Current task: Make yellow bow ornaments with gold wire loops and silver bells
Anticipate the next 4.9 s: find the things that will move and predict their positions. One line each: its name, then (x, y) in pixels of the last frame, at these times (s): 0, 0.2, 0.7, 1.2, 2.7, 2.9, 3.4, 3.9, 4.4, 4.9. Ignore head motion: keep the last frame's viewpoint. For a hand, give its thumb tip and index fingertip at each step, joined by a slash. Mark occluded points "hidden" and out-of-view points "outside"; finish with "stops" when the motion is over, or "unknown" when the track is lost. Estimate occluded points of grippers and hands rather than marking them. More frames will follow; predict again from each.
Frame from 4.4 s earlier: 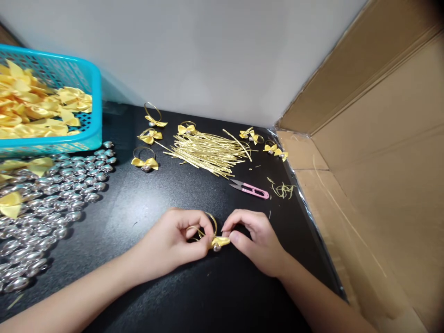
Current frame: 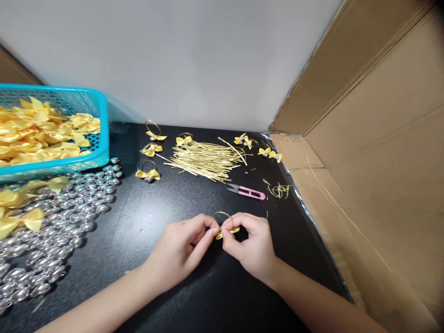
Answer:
left hand: (214, 232)/(217, 236) (214, 231)/(216, 237) (213, 234)/(216, 240) (208, 232)/(183, 242) (215, 226)/(184, 236) (213, 227)/(182, 240) (217, 224)/(190, 235) (213, 224)/(188, 230) (219, 228)/(190, 231) (215, 228)/(192, 231)

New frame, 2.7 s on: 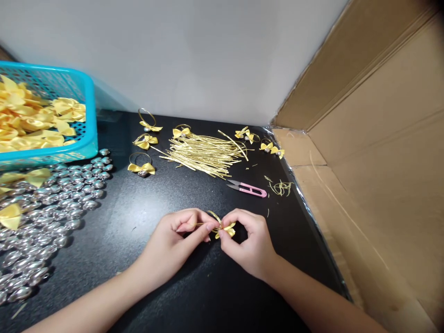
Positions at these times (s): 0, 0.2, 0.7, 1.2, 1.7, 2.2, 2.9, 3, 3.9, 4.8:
left hand: (214, 225)/(181, 236) (212, 226)/(179, 240) (216, 223)/(188, 235) (212, 223)/(186, 230) (218, 227)/(187, 230) (214, 227)/(190, 231) (215, 234)/(194, 246) (215, 234)/(194, 246) (213, 231)/(195, 242) (213, 233)/(202, 249)
right hand: (224, 231)/(223, 235) (223, 232)/(220, 234) (224, 232)/(226, 240) (222, 228)/(222, 231) (221, 227)/(218, 232) (220, 232)/(219, 233) (225, 235)/(228, 241) (225, 236)/(228, 242) (227, 234)/(229, 239) (226, 233)/(227, 238)

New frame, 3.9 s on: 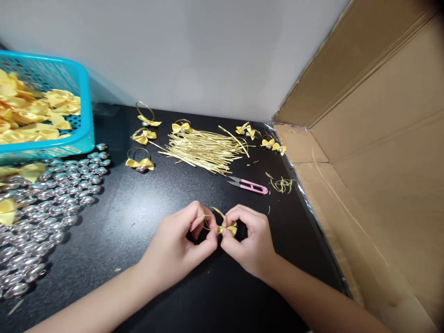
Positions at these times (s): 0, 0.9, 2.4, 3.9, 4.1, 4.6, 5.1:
left hand: (213, 228)/(194, 239) (213, 230)/(202, 246) (212, 223)/(195, 233) (207, 216)/(190, 233) (211, 215)/(199, 224) (215, 229)/(216, 235) (213, 228)/(202, 246)
right hand: (227, 231)/(229, 236) (227, 230)/(227, 235) (227, 222)/(226, 224) (230, 222)/(234, 216) (230, 222)/(232, 221) (229, 224)/(229, 228) (227, 229)/(230, 222)

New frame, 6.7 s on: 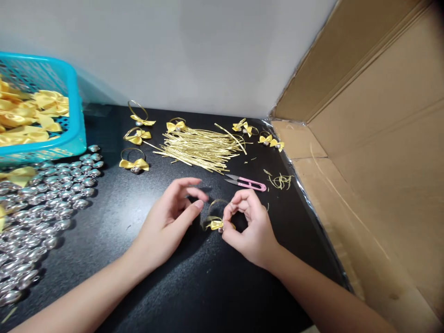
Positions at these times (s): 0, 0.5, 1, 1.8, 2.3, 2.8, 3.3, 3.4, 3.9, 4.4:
yellow bow ornament with gold wire loop and silver bell: (218, 224) (219, 225) (219, 229) (218, 220) (213, 219) (219, 213) (215, 212) (214, 210) (211, 209) (216, 209)
left hand: (202, 201)/(203, 186) (215, 224)/(218, 226) (213, 224)/(212, 231) (171, 174)/(171, 196) (187, 205)/(177, 236) (209, 219)/(208, 213) (209, 212)/(212, 207) (210, 211)/(209, 203) (210, 215)/(208, 208) (218, 219)/(210, 215)
right hand: (227, 224)/(235, 209) (224, 223)/(233, 208) (223, 228)/(231, 212) (223, 222)/(235, 205) (222, 220)/(227, 206) (227, 215)/(229, 207) (208, 238)/(223, 202) (208, 236)/(223, 201) (216, 233)/(226, 240) (228, 219)/(231, 236)

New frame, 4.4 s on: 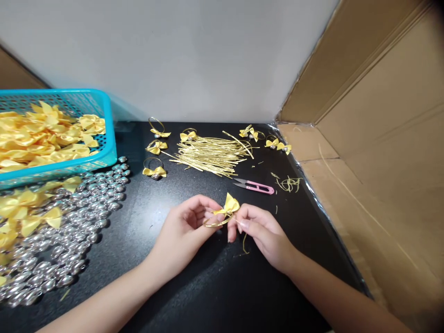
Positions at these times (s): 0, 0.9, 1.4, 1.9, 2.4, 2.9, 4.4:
yellow bow ornament with gold wire loop and silver bell: (225, 210) (213, 209) (215, 206) (216, 212) (212, 216) (217, 223) (212, 206)
left hand: (228, 220)/(220, 215) (215, 211)/(219, 211) (216, 210)/(226, 199) (212, 223)/(225, 204) (213, 223)/(211, 226) (217, 229)/(211, 233) (216, 205)/(217, 203)
right hand: (237, 220)/(240, 235) (291, 198)/(287, 210) (235, 227)/(233, 233) (259, 189)/(245, 189) (243, 205)/(227, 211) (225, 226)/(219, 220) (260, 215)/(271, 239)

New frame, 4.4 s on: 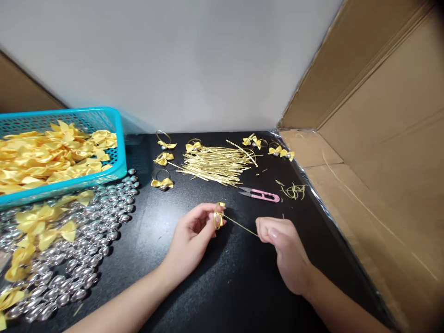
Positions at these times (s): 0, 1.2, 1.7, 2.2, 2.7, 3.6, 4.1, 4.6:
yellow bow ornament with gold wire loop and silver bell: (219, 216) (221, 216) (220, 216) (228, 227) (233, 239) (233, 231) (236, 229) (238, 229)
left hand: (223, 216)/(224, 213) (222, 215)/(223, 212) (223, 215)/(225, 210) (232, 227)/(234, 223) (236, 237)/(241, 235) (237, 232)/(239, 224) (237, 238)/(239, 224) (236, 240)/(240, 227)
right hand: (268, 225)/(280, 251) (299, 212)/(297, 219) (293, 206)/(297, 215) (298, 185)/(299, 190) (289, 184)/(296, 188) (254, 212)/(252, 218) (237, 234)/(238, 240) (238, 232)/(240, 242)

